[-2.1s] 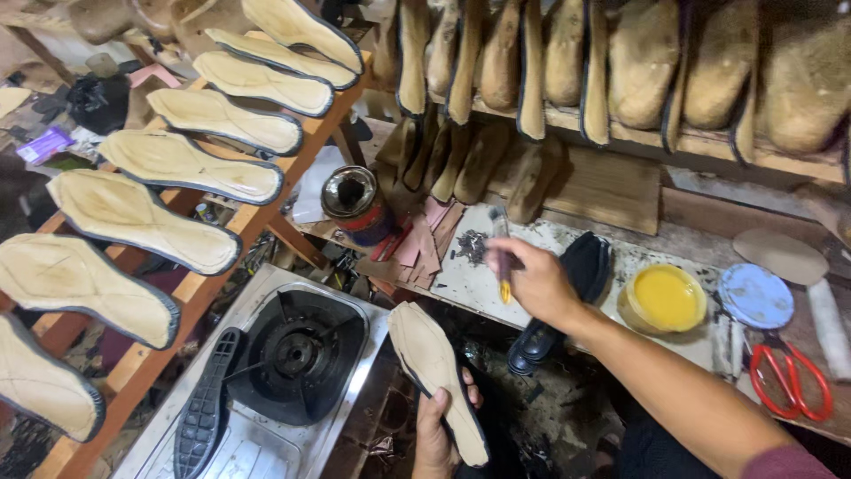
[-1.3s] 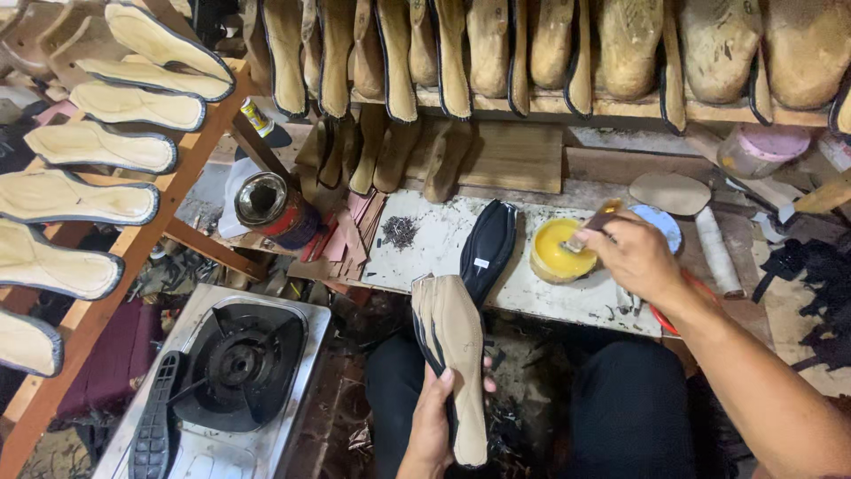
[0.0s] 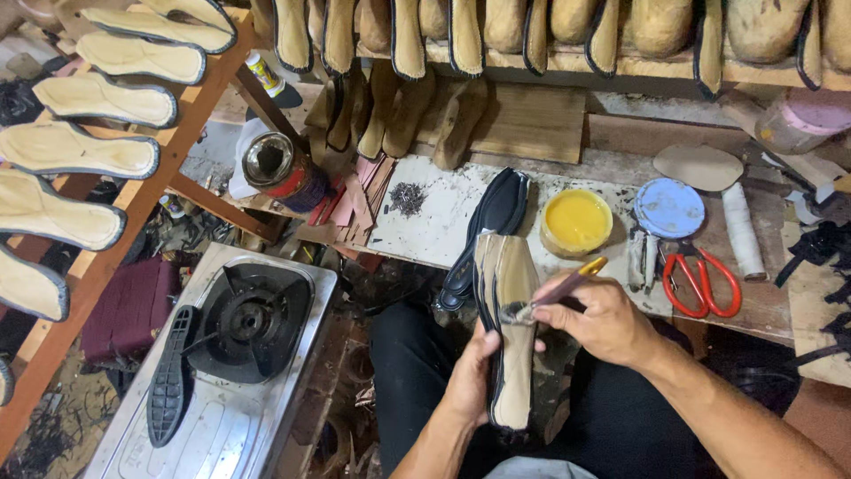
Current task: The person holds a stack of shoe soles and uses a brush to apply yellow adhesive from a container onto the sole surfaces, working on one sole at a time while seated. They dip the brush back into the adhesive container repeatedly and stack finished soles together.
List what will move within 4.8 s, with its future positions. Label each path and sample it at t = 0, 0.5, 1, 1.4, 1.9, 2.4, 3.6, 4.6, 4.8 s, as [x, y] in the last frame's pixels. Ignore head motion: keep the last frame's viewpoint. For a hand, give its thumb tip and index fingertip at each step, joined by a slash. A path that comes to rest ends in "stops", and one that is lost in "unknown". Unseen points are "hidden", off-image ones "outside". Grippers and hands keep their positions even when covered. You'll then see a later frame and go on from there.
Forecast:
glue brush with maroon and yellow handle: [556, 291] [545, 367] [612, 272] [606, 209] [599, 268] [584, 270] [552, 342] [551, 383] [565, 316]
tan insole with dark edging: [513, 326] [490, 295] [458, 298] [475, 316] [507, 330] [508, 336] [485, 284] [479, 288] [505, 303]
tan insole with dark edging: hidden [467, 290] [441, 296] [455, 312] hidden hidden [458, 280] [454, 284] [478, 297]
left hand: [496, 333]/[518, 305] [488, 316]/[490, 272] [453, 315]/[453, 272] [466, 331]/[469, 289] [488, 345]/[501, 302] [488, 353]/[506, 305] [478, 300]/[472, 258] [471, 308]/[462, 260] [490, 328]/[489, 276]
right hand: [539, 313]/[536, 305] [529, 383]/[533, 365] [589, 291]/[594, 275] [592, 219]/[600, 216] [581, 286]/[576, 278] [563, 289]/[555, 289] [530, 357]/[529, 334] [539, 401]/[533, 382] [542, 331]/[544, 314]

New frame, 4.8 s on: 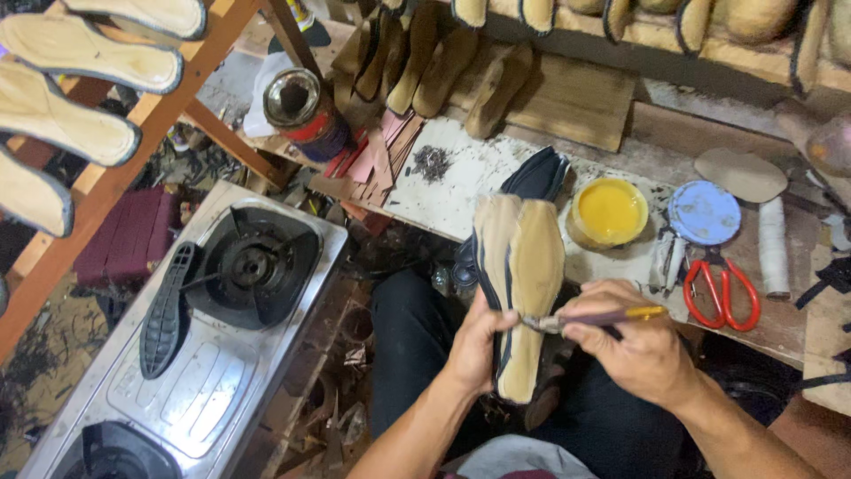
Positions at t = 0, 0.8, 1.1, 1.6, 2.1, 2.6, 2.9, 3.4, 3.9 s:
glue brush with maroon and yellow handle: [594, 318] [564, 312] [521, 306] [476, 286] [488, 143] [488, 76] [501, 84] [502, 73] [504, 165]
tan insole with dark edging: [532, 295] [464, 270] [450, 265] [404, 260] [445, 101] [468, 59] [464, 76] stops
tan insole with dark edging: [500, 283] [431, 263] [411, 259] [367, 257] [377, 292] [383, 287] stops
brown wooden shoe last: [499, 90] [499, 90] [499, 90] [499, 90] [499, 90] [501, 79] [502, 71] [493, 78] [494, 89]
left hand: [509, 317]/[513, 263] [454, 296]/[441, 247] [442, 288]/[425, 242] [391, 280]/[378, 242] [385, 300]/[387, 273] [391, 296]/[393, 270] [393, 295]/[395, 268] [394, 295]/[397, 269] [386, 294]/[396, 271]
right hand: [566, 329]/[572, 313] [563, 321]/[559, 287] [506, 345]/[512, 288] [461, 326]/[466, 267] [471, 168]/[494, 118] [470, 83]/[497, 40] [481, 101]/[501, 61] [485, 108]/[499, 61] [491, 177]/[488, 157]

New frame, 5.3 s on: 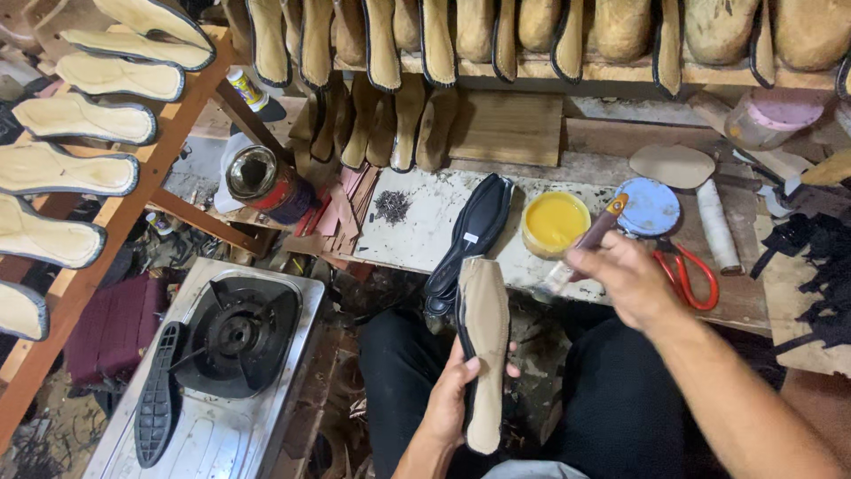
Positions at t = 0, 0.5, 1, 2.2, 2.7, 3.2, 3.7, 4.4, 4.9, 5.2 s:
glue brush with maroon and yellow handle: [586, 242] [540, 271] [522, 336] [588, 206] [600, 237] [545, 318] [606, 241] [544, 290] [535, 356] [534, 374]
tan insole with dark edging: [485, 349] [500, 349] [477, 311] [466, 331] [504, 351] [489, 330] [501, 331] [492, 318] [460, 295] [446, 286]
left hand: [475, 362]/[492, 323] [490, 364]/[509, 325] [465, 323]/[483, 292] [457, 345]/[465, 304] [481, 361]/[503, 325] [472, 341]/[488, 299] [486, 356]/[496, 304] [478, 335]/[488, 289] [450, 308]/[454, 268] [441, 296]/[440, 259]
right hand: [573, 256]/[567, 245] [519, 292]/[521, 279] [507, 360]/[507, 345] [575, 218]/[585, 213] [576, 259]/[573, 250] [529, 343]/[527, 332] [570, 251]/[572, 244] [526, 316]/[525, 302] [514, 371]/[514, 354] [513, 379]/[513, 357]

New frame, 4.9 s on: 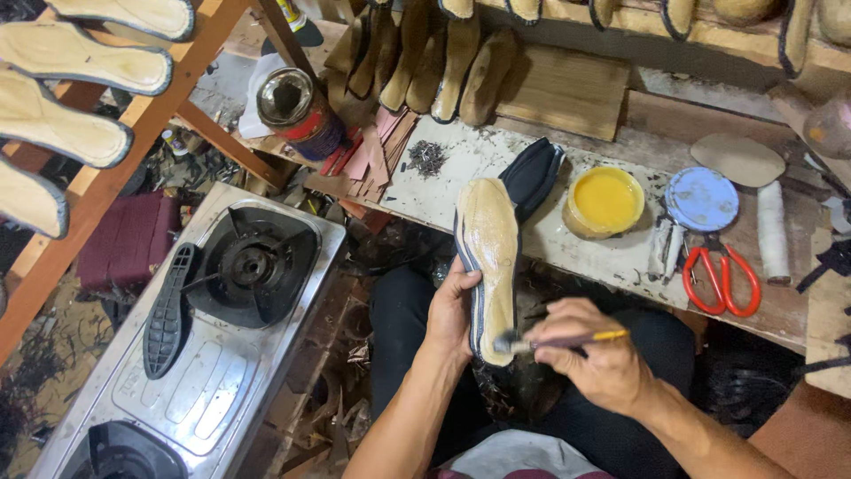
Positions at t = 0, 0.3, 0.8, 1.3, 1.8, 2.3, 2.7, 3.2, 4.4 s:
glue brush with maroon and yellow handle: [564, 341] [561, 359] [601, 301] [509, 279] [550, 138] [540, 91] [536, 97] [641, 173] [589, 245]
tan insole with dark edging: [492, 266] [478, 255] [443, 245] [432, 247] [498, 92] [516, 65] [516, 80] stops
tan insole with dark edging and pen mark: hidden hidden [429, 253] [413, 250] [385, 286] [396, 281] [395, 279] [410, 310] [513, 340]
left hand: [478, 277]/[487, 237] [470, 263]/[473, 225] [437, 262]/[428, 219] [423, 258]/[412, 226] [386, 293]/[381, 268] [394, 291]/[390, 265] [392, 290]/[390, 263] [406, 311]/[400, 265] [513, 346]/[511, 269]
right hand: [539, 352]/[541, 335] [537, 360]/[542, 338] [570, 309]/[571, 285] [495, 312]/[500, 258] [537, 157]/[562, 108] [523, 93]/[549, 56] [526, 106]/[529, 81] [629, 185]/[635, 184] [558, 262]/[569, 248]

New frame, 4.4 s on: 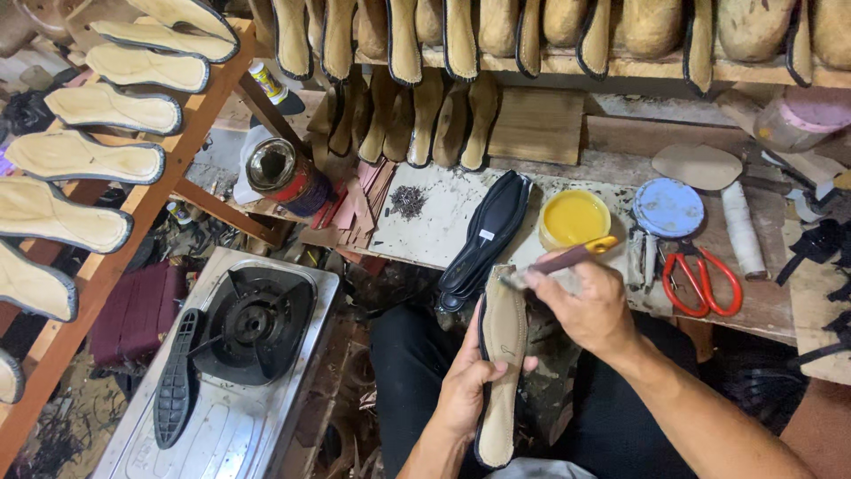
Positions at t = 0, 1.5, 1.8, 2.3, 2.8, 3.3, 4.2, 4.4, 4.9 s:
glue brush with maroon and yellow handle: [560, 261] [526, 367] [530, 416] [613, 204] [600, 209] [621, 245] [561, 303] [557, 331] [607, 255]
tan insole with dark edging and pen mark: [501, 362] [473, 310] [467, 315] [459, 329] [475, 337] [482, 342] [496, 334] stops
left hand: [500, 367]/[492, 293] [455, 303]/[460, 271] [447, 303]/[450, 271] [439, 320]/[441, 277] [455, 330]/[465, 289] [462, 334]/[473, 290] [476, 324]/[488, 278] [472, 320]/[481, 275] [477, 329]/[486, 282]
right hand: [534, 280]/[543, 266] [505, 389]/[507, 371] [512, 422]/[508, 405] [594, 218]/[601, 210] [586, 221]/[589, 220] [606, 263]/[604, 257] [538, 329]/[538, 315] [534, 353]/[534, 334] [571, 271]/[573, 258]

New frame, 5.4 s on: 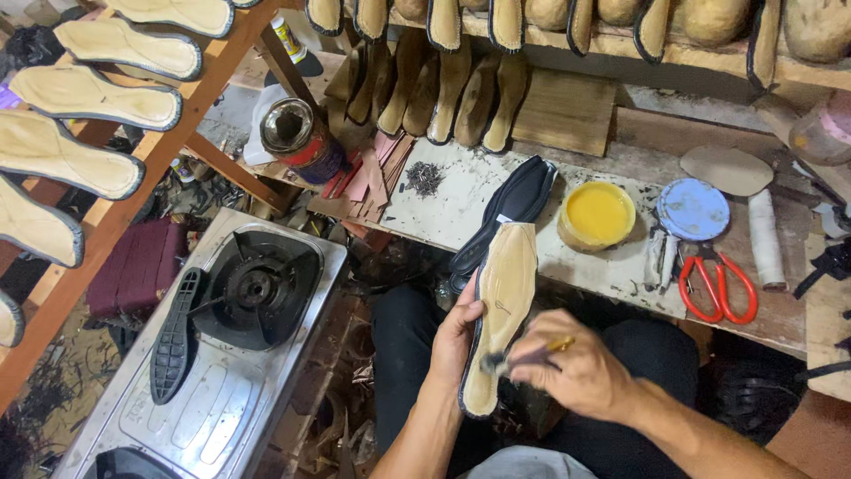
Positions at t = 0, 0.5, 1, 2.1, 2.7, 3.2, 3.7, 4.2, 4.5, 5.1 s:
glue brush with maroon and yellow handle: [529, 355] [561, 310] [644, 205] [592, 312] [566, 370] [566, 392] [554, 317] [584, 181] [570, 109] [548, 111]
tan insole with dark edging and pen mark: [500, 314] [494, 295] [477, 290] [492, 266] [492, 269] [486, 270] [498, 267] [542, 139] [553, 99] [543, 107]
left hand: [477, 309]/[490, 266] [478, 304]/[491, 259] [463, 304]/[466, 258] [478, 282]/[474, 232] [486, 283]/[477, 235] [477, 281]/[467, 233] [491, 288]/[472, 244] [391, 295]/[393, 259] [389, 305]/[386, 279] [410, 293]/[412, 274]
right hand: [521, 376]/[523, 359] [536, 327]/[537, 313] [619, 215]/[625, 208] [562, 319]/[556, 311] [539, 373]/[542, 352] [550, 400]/[549, 381] [537, 354]/[555, 289] [575, 212]/[594, 149] [558, 125]/[587, 85] [541, 123]/[565, 87]

